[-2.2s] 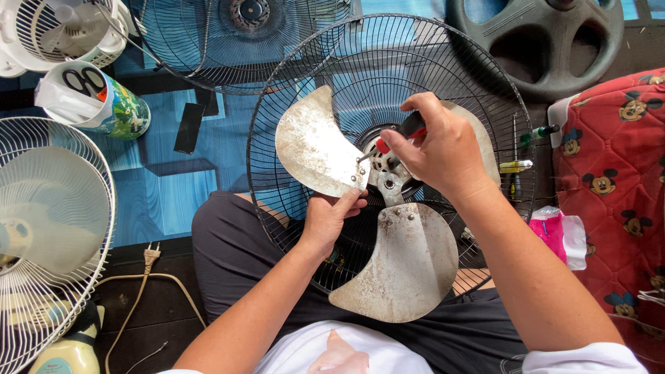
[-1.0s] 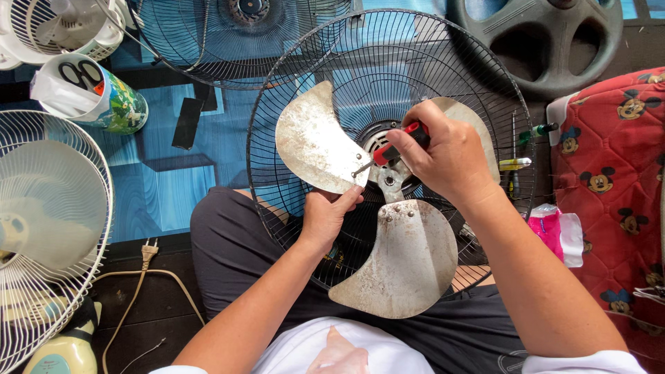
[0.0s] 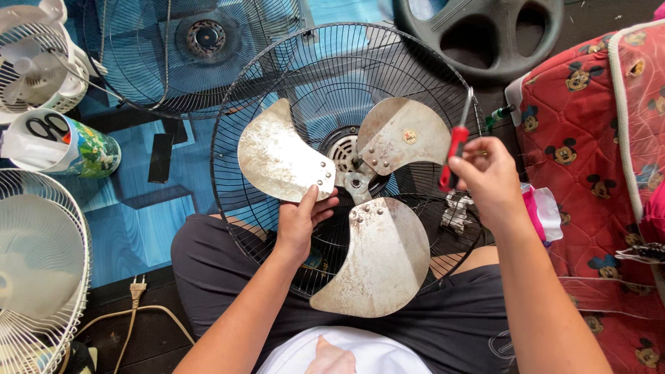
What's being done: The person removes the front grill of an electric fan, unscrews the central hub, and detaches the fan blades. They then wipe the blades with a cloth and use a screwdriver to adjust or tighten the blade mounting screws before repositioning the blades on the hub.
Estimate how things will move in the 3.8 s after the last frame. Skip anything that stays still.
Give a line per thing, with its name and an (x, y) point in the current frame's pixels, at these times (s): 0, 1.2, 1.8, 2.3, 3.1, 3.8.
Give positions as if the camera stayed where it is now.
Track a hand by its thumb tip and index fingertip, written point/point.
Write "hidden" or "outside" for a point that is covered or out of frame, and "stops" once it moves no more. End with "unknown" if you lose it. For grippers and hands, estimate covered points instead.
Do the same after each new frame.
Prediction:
red and black screwdriver: (456, 145) (464, 187) hidden hidden hidden hidden
three-blade metal fan propeller: (355, 183) (354, 153) (354, 116) (367, 127) (365, 137) (363, 139)
left hand: (314, 188)/(326, 185) (302, 169)/(312, 157) (319, 148)/(328, 135) (332, 168)/(346, 153) (275, 186)/(283, 173) (274, 186)/(282, 173)
right hand: (452, 159)/(464, 150) (450, 205)/(454, 195) (458, 175)/(455, 171) (482, 153)/(471, 148) (474, 154)/(465, 149) (470, 158)/(461, 152)

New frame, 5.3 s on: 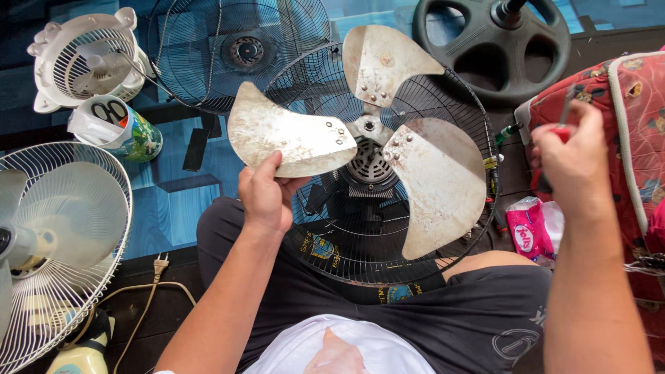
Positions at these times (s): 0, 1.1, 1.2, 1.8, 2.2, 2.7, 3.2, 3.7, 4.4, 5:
red and black screwdriver: (557, 139) (425, 115) (430, 111) (447, 101) (443, 102) (446, 103) (446, 104) (443, 103) stops
three-blade metal fan propeller: (369, 126) (412, 120) (417, 116) (433, 105) (434, 105) (434, 106) (431, 106) (429, 104) (432, 109) (426, 105)
black wire fan grill with motor: (372, 162) (379, 147) (383, 144) (393, 130) (394, 124) (397, 121) (398, 120) (398, 115) (411, 118) (408, 113)
left hand: (274, 153)/(287, 142) (308, 216)/(293, 188) (315, 207)/(288, 179) (334, 161)/(302, 142) (347, 145)/(313, 126) (355, 141)/(318, 120) (353, 140)/(318, 120) (360, 136)/(293, 100) (397, 195)/(366, 173) (389, 191)/(354, 170)
right hand: (533, 136)/(555, 107) (406, 138)/(407, 115) (410, 131)/(411, 110) (425, 116)/(429, 110) (423, 117)/(426, 113) (426, 117)/(430, 112) (425, 117)/(423, 106) (426, 116)/(424, 106) (425, 122)/(424, 108) (422, 117)/(421, 102)

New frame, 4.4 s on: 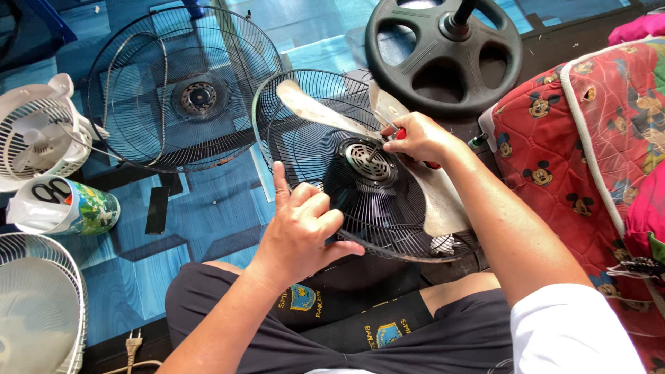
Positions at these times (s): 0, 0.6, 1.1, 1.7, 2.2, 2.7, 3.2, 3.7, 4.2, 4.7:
red and black screwdriver: (400, 134) (397, 131) (394, 132) (396, 132) (416, 113) (379, 138) (374, 151) (371, 155) (365, 159) (365, 158)
three-blade metal fan propeller: (391, 136) (385, 133) (379, 135) (380, 133) (397, 113) (361, 139) (349, 157) (345, 161) (338, 162) (336, 162)
black wire fan grill with motor: (367, 162) (362, 160) (361, 165) (366, 168) (359, 167) (339, 199) (322, 206) stops
left hand: (363, 251)/(327, 230) (353, 250)/(313, 230) (344, 255)/(319, 208) (339, 204)/(310, 135) (295, 198)/(259, 119) (229, 252)/(200, 207) (341, 179)/(325, 164) (337, 175)/(322, 161) (332, 174)/(323, 168) (334, 175)/(324, 168)
right hand: (386, 150)/(383, 134) (382, 147)/(379, 129) (381, 147)/(376, 130) (383, 149)/(378, 131) (398, 131)/(396, 108) (363, 157)/(359, 132) (349, 168)/(343, 146) (347, 174)/(338, 152) (342, 178)/(336, 158) (342, 178)/(336, 156)

